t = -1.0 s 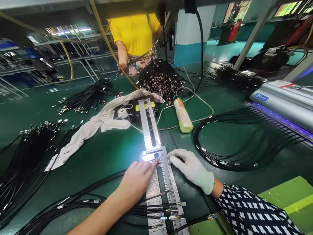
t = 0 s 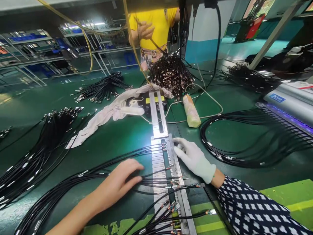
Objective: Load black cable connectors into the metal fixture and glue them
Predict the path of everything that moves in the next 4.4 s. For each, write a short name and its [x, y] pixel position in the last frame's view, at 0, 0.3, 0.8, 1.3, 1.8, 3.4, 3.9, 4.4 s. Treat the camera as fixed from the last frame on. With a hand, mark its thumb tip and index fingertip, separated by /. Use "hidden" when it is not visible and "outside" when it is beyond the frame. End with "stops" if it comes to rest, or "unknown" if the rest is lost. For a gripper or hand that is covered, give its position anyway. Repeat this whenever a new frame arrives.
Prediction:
black cable with metal connectors: [152, 174] [147, 178] [154, 154] [154, 149] [156, 149] hidden hidden hidden
left hand: [139, 174]/[145, 168] [125, 182]/[126, 185] [148, 164]/[153, 160] [144, 153]/[151, 152] [143, 155]/[154, 153] unknown

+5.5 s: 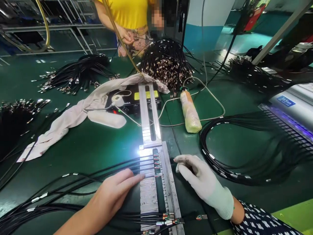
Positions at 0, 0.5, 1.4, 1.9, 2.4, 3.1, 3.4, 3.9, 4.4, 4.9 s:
black cable with metal connectors: [146, 178] [148, 173] [142, 172] [139, 172] [139, 172] hidden hidden hidden hidden hidden
black cable with metal connectors: hidden hidden hidden [148, 218] [140, 213] [145, 177] [145, 178] [146, 180] [142, 182] [142, 182]
black cable with metal connectors: hidden hidden hidden hidden hidden [147, 208] [147, 208] [147, 208] [153, 204] [142, 190]
left hand: [129, 186]/[145, 177] [132, 180]/[148, 174] unknown
right hand: [180, 166]/[174, 161] [179, 166]/[173, 162] [177, 168]/[172, 163] [178, 169]/[172, 166] [179, 168]/[173, 165] [178, 168]/[173, 165] [179, 169]/[171, 165] [177, 178]/[165, 175] [179, 172]/[172, 174] [180, 171]/[172, 173]

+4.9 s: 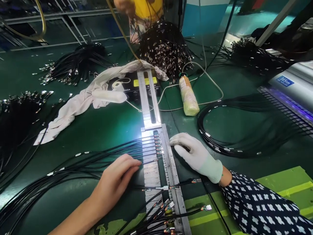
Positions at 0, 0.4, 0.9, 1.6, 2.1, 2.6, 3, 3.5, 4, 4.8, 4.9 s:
black cable with metal connectors: hidden hidden hidden hidden [148, 189] [140, 192] [156, 179] [142, 171] [146, 163] [150, 162] [150, 163]
left hand: [135, 170]/[141, 168] [132, 166]/[144, 160] [132, 165]/[146, 159] [134, 174]/[147, 160] [144, 172]/[158, 164] [133, 190]/[137, 190] [155, 182]/[158, 178] [133, 176]/[138, 168] [128, 172]/[144, 163] [130, 172]/[147, 162] [130, 173]/[147, 162]
right hand: [177, 146]/[170, 148] [177, 146]/[170, 146] [177, 145]/[170, 145] [177, 144]/[171, 145] [175, 147]/[169, 148] [180, 151]/[174, 152] [179, 150]/[173, 151] [180, 149]/[173, 151] [178, 148]/[172, 149] [179, 153]/[170, 153] [178, 152]/[170, 153]

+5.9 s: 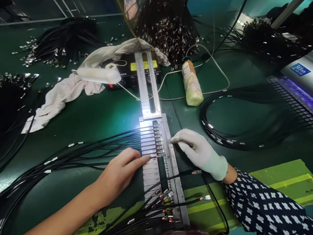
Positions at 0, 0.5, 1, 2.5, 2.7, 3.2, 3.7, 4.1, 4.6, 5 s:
black cable with metal connectors: [149, 158] [150, 158] [150, 157] [138, 152] [138, 152] [138, 152] hidden hidden hidden hidden
black cable with metal connectors: hidden hidden hidden [80, 209] [67, 205] [133, 171] [146, 155] [151, 155] [143, 156] [143, 156]
black cable with metal connectors: hidden hidden hidden [146, 176] [146, 176] [146, 176] [146, 176] [146, 176] [146, 175] [148, 161]
left hand: [134, 165]/[149, 160] [137, 165]/[151, 157] [138, 172]/[150, 162] [61, 222]/[71, 216] [51, 219]/[59, 213] [126, 176]/[129, 175] [137, 160]/[141, 158] [135, 164]/[147, 156] [139, 175]/[148, 163] [137, 171]/[148, 165]
right hand: [180, 142]/[170, 144] [180, 142]/[171, 144] [170, 141]/[168, 127] [182, 139]/[179, 129] [181, 138]/[178, 129] [183, 138]/[178, 130] [183, 137]/[178, 130] [182, 137]/[177, 130] [183, 138]/[177, 132] [182, 138]/[177, 133]

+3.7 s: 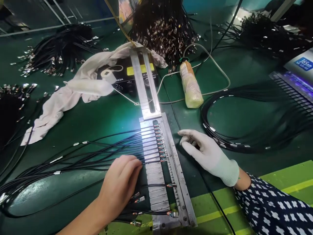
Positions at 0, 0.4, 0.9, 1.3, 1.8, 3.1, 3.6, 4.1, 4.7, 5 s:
black cable with metal connectors: [149, 185] [149, 185] [148, 183] [149, 169] [151, 167] [139, 171] stops
black cable with metal connectors: hidden hidden hidden hidden hidden hidden hidden outside [133, 199] [77, 192]
left hand: [137, 169]/[141, 167] [135, 173]/[147, 165] [139, 185]/[149, 172] [137, 182]/[149, 174] [132, 179]/[151, 169] [100, 218]/[105, 202] unknown
right hand: [184, 143]/[178, 135] [183, 143]/[178, 135] [184, 143]/[178, 137] [183, 144]/[178, 138] [183, 158]/[174, 153] [183, 176]/[173, 171] unknown

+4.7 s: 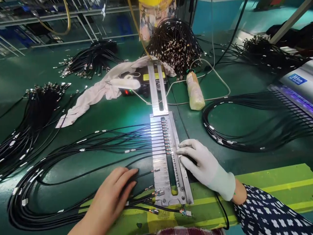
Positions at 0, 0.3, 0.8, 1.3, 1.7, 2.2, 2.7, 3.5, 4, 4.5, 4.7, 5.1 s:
black cable with metal connectors: [141, 175] [104, 157] [157, 156] [159, 156] [157, 158] [148, 161] [148, 161] hidden hidden hidden hidden hidden
black cable with metal connectors: hidden hidden hidden hidden hidden [137, 197] [129, 183] [158, 160] [160, 161] [160, 162] [150, 165] [150, 165]
black cable with metal connectors: hidden hidden hidden hidden hidden hidden hidden hidden hidden [149, 197] [150, 197] [152, 180]
left hand: [133, 184]/[137, 174] [106, 174]/[110, 166] [141, 164]/[156, 157] [142, 167]/[157, 156] [138, 168]/[154, 158] [131, 207]/[134, 204] [116, 199]/[118, 189] [143, 170]/[158, 160] [143, 172]/[158, 161] [145, 171]/[159, 163] [148, 202]/[154, 195] [143, 187]/[149, 185]
right hand: [184, 157]/[177, 154] [184, 156]/[177, 154] [184, 152]/[177, 150] [184, 150]/[177, 149] [184, 149]/[178, 149] [185, 152]/[181, 154] [184, 151]/[180, 153] [184, 150]/[179, 151] [184, 149]/[179, 149] [184, 149]/[180, 151] [185, 154]/[180, 155] [185, 154]/[181, 156]

